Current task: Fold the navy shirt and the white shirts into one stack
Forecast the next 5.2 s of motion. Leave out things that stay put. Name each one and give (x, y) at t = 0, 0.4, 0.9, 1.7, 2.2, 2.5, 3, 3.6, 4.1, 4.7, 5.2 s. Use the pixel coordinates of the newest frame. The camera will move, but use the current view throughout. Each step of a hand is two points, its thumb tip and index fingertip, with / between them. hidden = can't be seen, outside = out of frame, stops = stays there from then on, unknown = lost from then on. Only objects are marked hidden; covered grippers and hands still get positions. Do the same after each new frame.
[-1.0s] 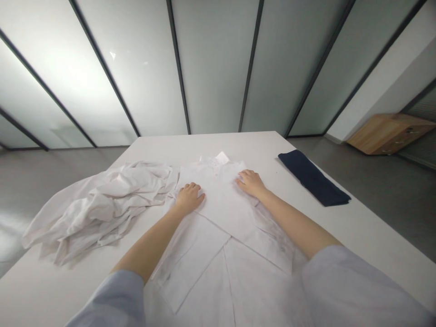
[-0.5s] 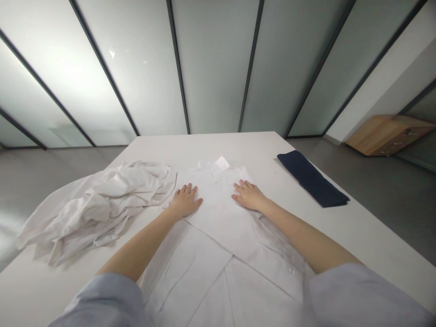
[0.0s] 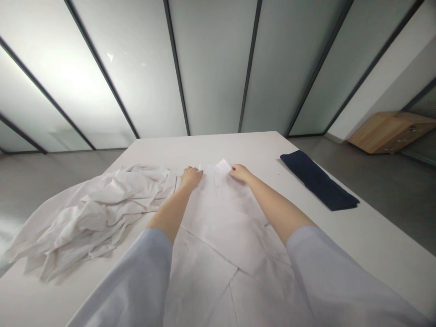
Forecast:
white shirt: (218, 250) (219, 248) (221, 252) (221, 256) (225, 243) (225, 231) (224, 207) (222, 196) stops
left hand: (201, 171)/(197, 172) (199, 172)/(199, 168) (192, 180)/(194, 178) (211, 194)/(201, 182) (213, 189)/(202, 179) (213, 182)/(205, 172) (214, 200)/(203, 188) (212, 194)/(204, 183) (207, 205)/(204, 204) (210, 207)/(208, 208) (212, 211)/(208, 210)
right hand: (231, 173)/(229, 174) (232, 167)/(230, 167) (236, 173)/(233, 171) (219, 185)/(223, 175) (228, 192)/(228, 184) (227, 199)/(231, 186) (228, 183)/(230, 174) (233, 204)/(235, 191) (234, 204)/(236, 192) (239, 204)/(238, 205) (239, 207)/(240, 207)

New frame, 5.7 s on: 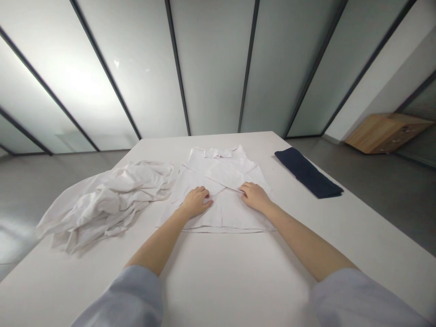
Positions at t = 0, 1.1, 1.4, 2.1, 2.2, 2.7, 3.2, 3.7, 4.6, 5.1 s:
white shirt: (220, 187) (222, 181) (222, 178) (221, 177) (221, 178) (224, 184) (227, 187) (223, 193) stops
left hand: (211, 201)/(208, 199) (220, 216)/(221, 202) (217, 202)/(215, 204) (195, 207)/(208, 195) (183, 208)/(197, 199) (173, 212)/(179, 213) (177, 164)/(179, 164) (179, 178)/(179, 172) (206, 185)/(197, 177) (213, 199)/(205, 187)
right hand: (244, 194)/(239, 192) (231, 201)/(230, 194) (227, 212)/(224, 203) (256, 200)/(242, 191) (264, 200)/(251, 191) (280, 210)/(269, 212) (269, 161)/(268, 162) (261, 173)/(259, 169) (236, 181)/(240, 174) (230, 185)/(231, 178)

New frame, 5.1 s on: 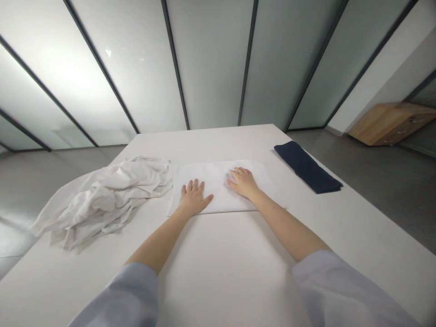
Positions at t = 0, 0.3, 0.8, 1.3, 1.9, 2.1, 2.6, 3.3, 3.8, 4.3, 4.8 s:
white shirt: (221, 187) (221, 181) (220, 180) (220, 178) (222, 184) (222, 184) (222, 190) (223, 191) (223, 195) (222, 195) (223, 182)
left hand: (211, 195)/(202, 183) (211, 189)/(202, 177) (202, 187)/(189, 177) (206, 189)/(206, 180) (230, 213)/(226, 195) (233, 221)/(227, 198) (196, 183)/(192, 180) unknown
right hand: (227, 181)/(229, 173) (212, 194)/(214, 182) (245, 184)/(247, 175) (229, 196)/(227, 193) (244, 180)/(247, 180) (243, 182)/(248, 179) (246, 178)/(247, 179) (245, 175)/(246, 169) (248, 182)/(243, 173) (248, 185)/(241, 176) (251, 157)/(248, 157)

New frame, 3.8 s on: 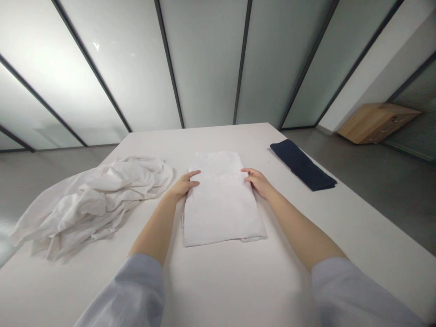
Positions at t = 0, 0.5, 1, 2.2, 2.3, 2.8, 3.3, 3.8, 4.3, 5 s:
white shirt: (221, 194) (220, 194) (221, 182) (214, 179) (215, 181) (216, 179) (214, 182) (214, 185) (214, 186) (216, 189)
left hand: (200, 184)/(200, 172) (199, 186)/(199, 176) (195, 160)/(194, 159) (185, 193)/(191, 185) (186, 195)/(193, 186) (190, 189)/(192, 185) (188, 181)/(187, 186) (188, 182)/(183, 176) (212, 183)/(205, 174) (201, 183)/(196, 176)
right hand: (245, 180)/(240, 172) (245, 184)/(238, 175) (248, 156)/(245, 155) (242, 192)/(234, 184) (241, 195)/(233, 184) (240, 188)/(236, 185) (242, 178)/(245, 186) (243, 182)/(244, 177) (218, 183)/(219, 174) (218, 189)/(219, 180)

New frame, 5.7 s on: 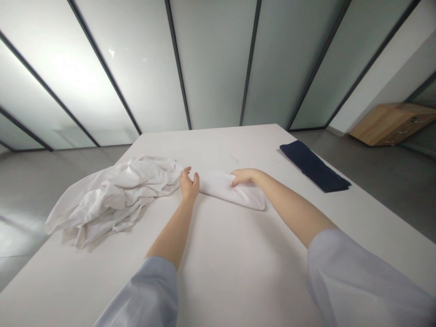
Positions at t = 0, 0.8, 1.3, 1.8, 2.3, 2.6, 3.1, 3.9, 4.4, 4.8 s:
white shirt: (228, 188) (313, 157) (315, 159) (316, 161) stops
white shirt: (125, 183) (125, 183) (125, 183) (125, 183) (125, 183) (125, 183) (125, 183) (125, 183) (129, 186) (139, 166)
left hand: (196, 174)/(192, 167) (190, 176)/(186, 171) (192, 176)/(189, 173) (195, 176)/(192, 173) (200, 179)/(201, 179) (203, 181)/(203, 180) (203, 181)/(204, 180) (203, 182)/(201, 174) (152, 176)/(142, 165) (127, 145)/(131, 146)
right hand: (233, 186)/(228, 185) (311, 148)/(319, 150) unknown

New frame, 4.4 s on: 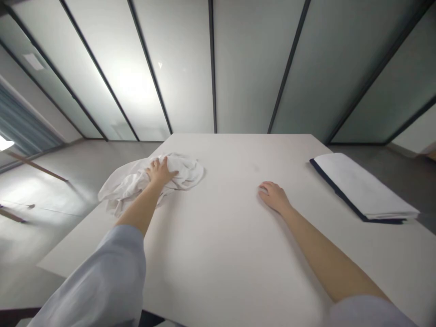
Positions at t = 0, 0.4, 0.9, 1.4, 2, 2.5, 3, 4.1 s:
white shirt: (157, 175) (166, 160) (240, 177) (242, 177) (241, 186) (239, 189) stops
left hand: (176, 170)/(169, 159) (160, 142)/(163, 143) (239, 187)/(237, 192) (226, 178)/(224, 168) (227, 183)/(224, 176) (231, 189)/(228, 187) (232, 192)/(237, 187) (238, 191)/(233, 169)
right hand: (260, 191)/(258, 188) (259, 191)/(257, 188) (280, 180)/(279, 174) (249, 196)/(251, 197) (254, 194)/(255, 187) (236, 211)/(238, 210) (266, 186)/(271, 177) (267, 183)/(263, 182)

